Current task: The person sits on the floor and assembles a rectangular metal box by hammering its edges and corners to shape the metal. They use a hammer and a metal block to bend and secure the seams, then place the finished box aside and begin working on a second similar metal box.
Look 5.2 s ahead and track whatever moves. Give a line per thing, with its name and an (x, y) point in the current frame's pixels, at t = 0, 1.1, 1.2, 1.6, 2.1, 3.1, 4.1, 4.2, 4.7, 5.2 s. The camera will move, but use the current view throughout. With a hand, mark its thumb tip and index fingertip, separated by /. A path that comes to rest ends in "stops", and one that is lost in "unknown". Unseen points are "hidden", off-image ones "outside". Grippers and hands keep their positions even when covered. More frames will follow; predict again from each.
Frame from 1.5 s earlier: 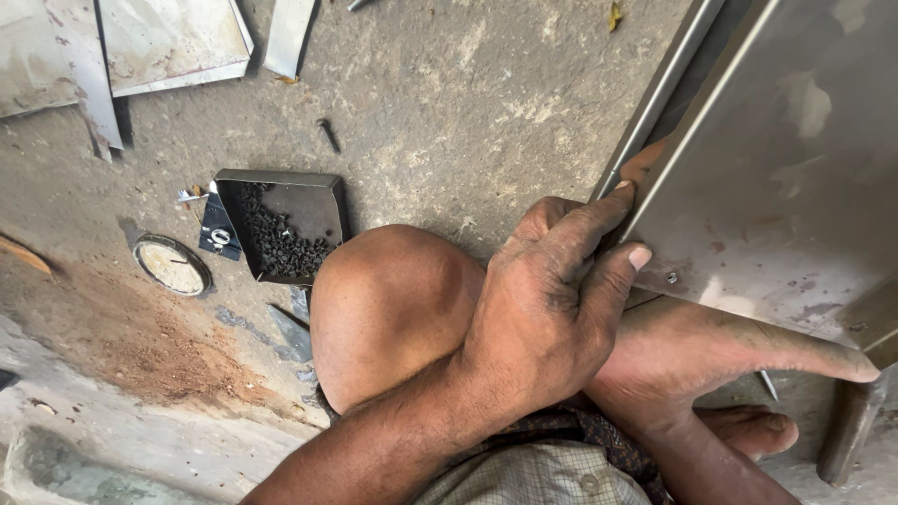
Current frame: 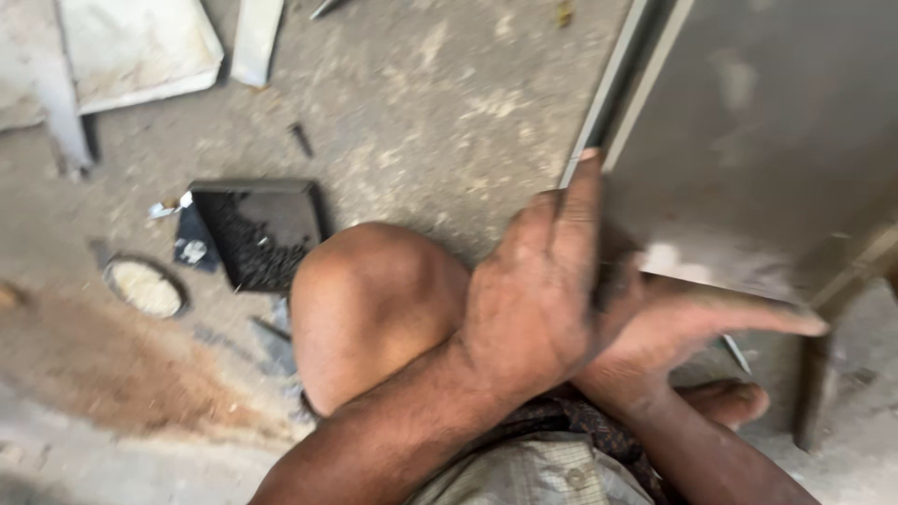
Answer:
rectangular sheet-metal box: (751, 147) (758, 129) (759, 123) (748, 115) (750, 117) (763, 122) (787, 166) (767, 164) (727, 112) (731, 72)
wooden-handled ball-peen hammer: (815, 382) (815, 382) (815, 382) (815, 382) (815, 382) (815, 382) (815, 382) (815, 382) (830, 309) outside
left hand: (631, 270)/(576, 159) (629, 265)/(569, 155) (634, 261)/(575, 150) (639, 249)/(585, 140) (646, 240)/(597, 124) (659, 232)/(608, 110) (735, 175)/(652, 133) (718, 171)/(640, 126) (687, 148)/(646, 91) (702, 116)/(677, 68)
right hand: (598, 331)/(598, 313) (791, 209)/(805, 178) (784, 190)/(801, 156) (762, 144)/(781, 104) (732, 148)/(753, 102) (714, 133)/(744, 75) (823, 222)/(878, 171) (814, 263)/(866, 222) (793, 307)/(832, 288) (764, 502)/(834, 473)

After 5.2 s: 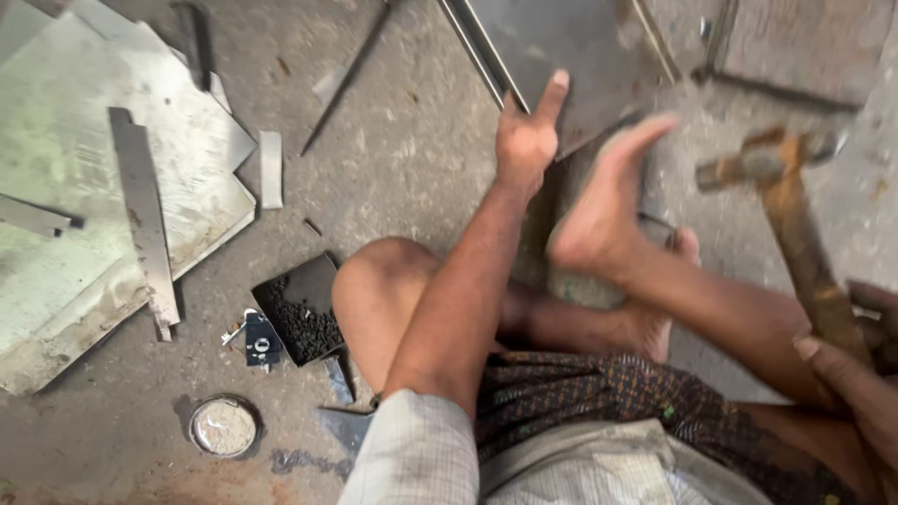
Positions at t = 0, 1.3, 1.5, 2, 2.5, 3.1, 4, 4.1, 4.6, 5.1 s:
rectangular sheet-metal box: (568, 53) (590, 88) (587, 87) (584, 78) (589, 84) (589, 86) (587, 86) (588, 85) (586, 84) (595, 88)
wooden-handled ball-peen hammer: (797, 238) (682, 198) (656, 199) (669, 184) (657, 234) (642, 198) (721, 211) (721, 206) (698, 180) (733, 144)
left hand: (560, 77)/(547, 70) (598, 89)/(576, 68) (596, 88)/(574, 67) (598, 81)/(576, 61) (597, 89)/(571, 63) (598, 90)/(576, 64) (541, 53)/(563, 60) (544, 54)/(553, 54) (561, 65)/(548, 48) (557, 65)/(541, 42)
right hand: (806, 339)/(856, 292) (648, 293)/(679, 273) (639, 289)/(671, 265) (647, 273)/(678, 257) (663, 321)/(680, 301) (631, 286)/(634, 296) (706, 306)/(700, 303) (704, 300)/(697, 296) (701, 274)/(731, 236) (753, 232)/(766, 203)

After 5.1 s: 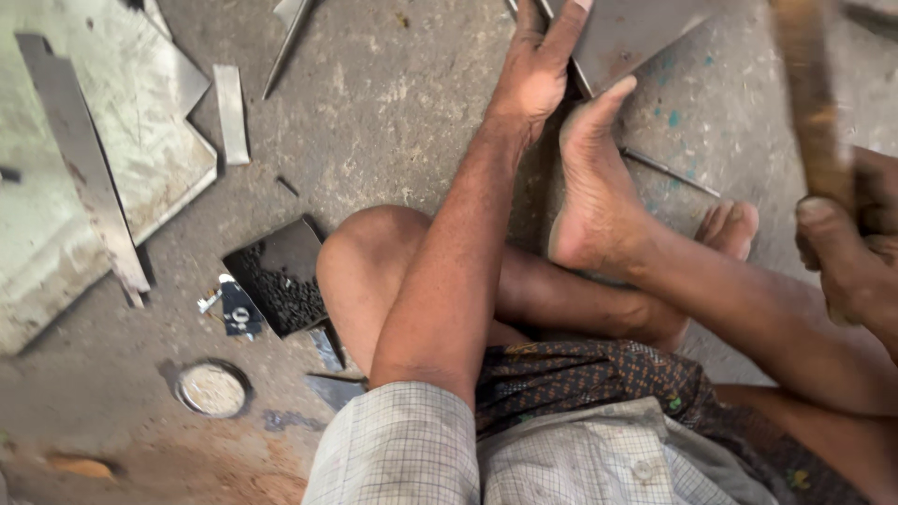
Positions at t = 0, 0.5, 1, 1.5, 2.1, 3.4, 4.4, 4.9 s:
rectangular sheet-metal box: (624, 31) (616, 26) (627, 21) (616, 23) outside outside outside outside
wooden-handled ball-peen hammer: (814, 105) (723, 119) (771, 83) (755, 111) (744, 96) outside (728, 126) (853, 88)
left hand: (579, 4)/outside (569, 8)/outside (562, 8)/outside (558, 6)/outside outside outside (572, 9)/outside (577, 6)/outside
right hand: (814, 205)/(831, 168) (752, 188)/(785, 183) (778, 176)/(799, 171) (752, 182)/(795, 168) (751, 183)/(787, 172) (706, 170)/(734, 152) (741, 201)/(770, 165) (749, 203)/(779, 160)

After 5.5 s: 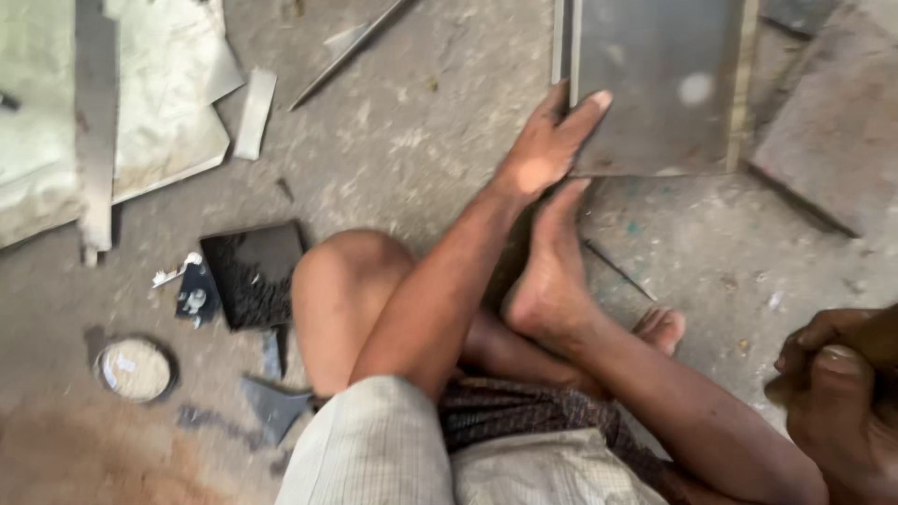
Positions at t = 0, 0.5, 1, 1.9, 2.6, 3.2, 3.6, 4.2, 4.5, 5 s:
rectangular sheet-metal box: (655, 81) (656, 77) (655, 81) (641, 70) (652, 56) outside (658, 39) (681, 32) (674, 15) outside
wooden-handled ball-peen hammer: (849, 358) (703, 209) (649, 207) (730, 199) (765, 250) (795, 204) stops
left hand: (604, 96)/(596, 76) (609, 89)/(596, 74) (602, 83)/(588, 65) (598, 75)/(588, 63) (603, 80)/(590, 75) (561, 61)/(552, 61) (588, 66)/(575, 72) (729, 110)/(702, 9) (634, 80)/(578, 1) (568, 21)/(534, 12)
right hand: (763, 317)/(780, 274) (712, 317)/(726, 269) (675, 310)/(683, 262) (704, 306)/(721, 259) (751, 323)/(768, 294) (744, 220)/(755, 200) (741, 87)/(736, 84) (727, 85)/(714, 91) (766, 62)/(765, 22) (559, 140)/(596, 68)

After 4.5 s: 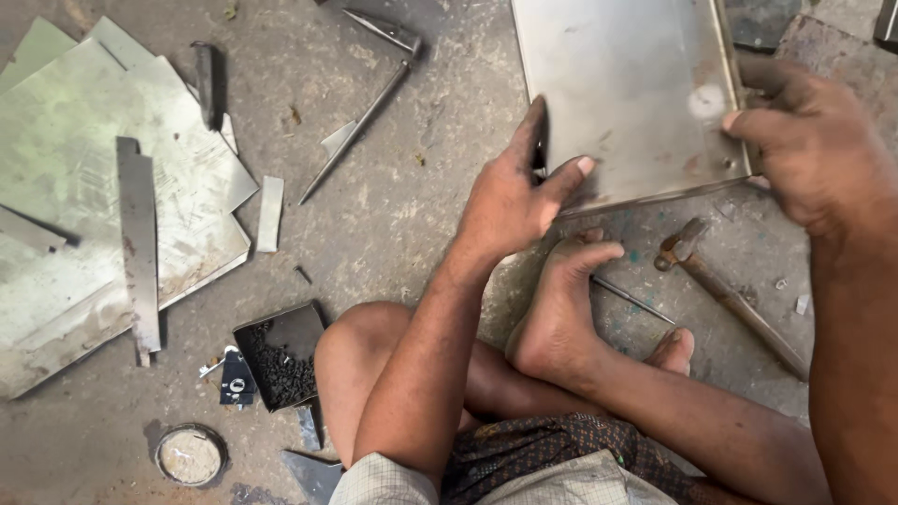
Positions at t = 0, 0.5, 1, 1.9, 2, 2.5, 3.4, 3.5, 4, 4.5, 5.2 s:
rectangular sheet-metal box: (629, 91) (585, 90) (552, 92) (576, 95) (555, 131) (552, 113) (513, 153) (517, 151) (528, 147) (524, 149) (486, 147)
wooden-handled ball-peen hammer: (730, 297) (730, 297) (730, 297) (730, 297) (730, 297) (730, 297) (730, 297) (730, 297) (730, 297) (719, 262) (580, 47)
small grey metal block: hidden (717, 132) (692, 128) (746, 243) (733, 250) (670, 306) (335, 240) (337, 242) (321, 219) (317, 184) (330, 176)
left hand: (593, 164)/(536, 95) (521, 126)/(503, 103) (488, 120)/(486, 30) (432, 144)/(467, 58) (437, 143)/(486, 71) (525, 270)/(505, 224) (336, 213)/(344, 208) (343, 207)/(345, 207) (354, 180)/(309, 213) (357, 149)/(279, 191) (366, 146)/(293, 178)
right hand: (723, 124)/(721, 82) (533, 224)/(558, 156) (654, 176)/(716, 106) (707, 282)/(775, 208) (701, 295)/(767, 222) (641, 366)/(683, 247) (560, 196)/(558, 177) (561, 200)/(559, 185) (561, 219)/(550, 194) (722, 276)/(752, 246) (667, 180)/(674, 128)

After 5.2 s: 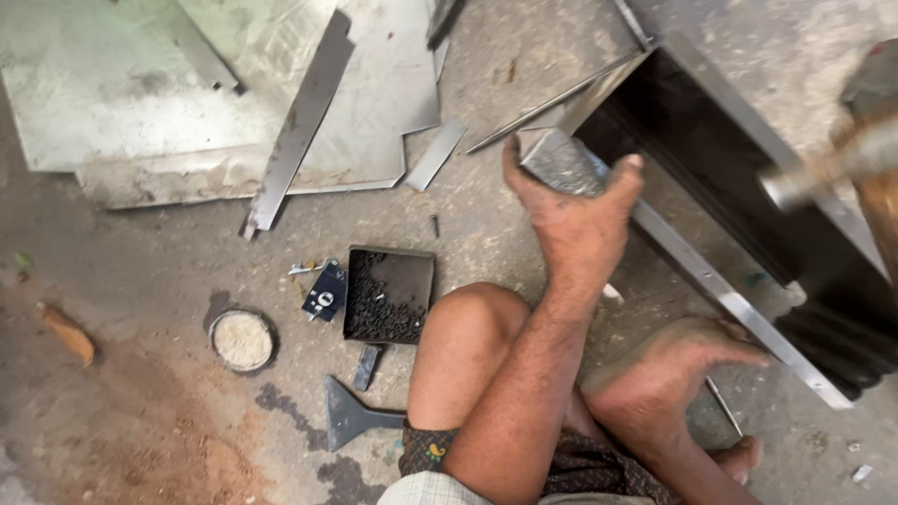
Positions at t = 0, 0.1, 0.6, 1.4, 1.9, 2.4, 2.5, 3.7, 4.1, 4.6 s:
rectangular sheet-metal box: (744, 224) (737, 220) (721, 201) (716, 188) (714, 177) (716, 179) (723, 175) (723, 193) stops
wooden-handled ball-peen hammer: (863, 175) (845, 148) (822, 133) (777, 104) (716, 149) (728, 139) (680, 148) (726, 167) (648, 159) (703, 186)
small grey metal block: (561, 163) (562, 160) (562, 155) (563, 146) (563, 143) (569, 138) (571, 143) (577, 145) (567, 148) (565, 145)
left hand: (625, 158)/(501, 139) (630, 161)/(504, 139) (627, 154)/(510, 136) (628, 150)/(522, 134) (631, 145)/(524, 130) (636, 149)/(529, 121) (636, 153)/(530, 124) (641, 160)/(526, 124) (635, 158)/(527, 126) (640, 154)/(527, 117)
right hand: (832, 328)/(856, 283) (822, 306)/(843, 253) (752, 253)/(762, 177) (756, 270)/(779, 206) (761, 261)/(763, 212) (746, 255)/(742, 197) (740, 255)/(734, 198) (752, 265)/(762, 214) (713, 233)/(705, 169) (763, 276)/(757, 231)

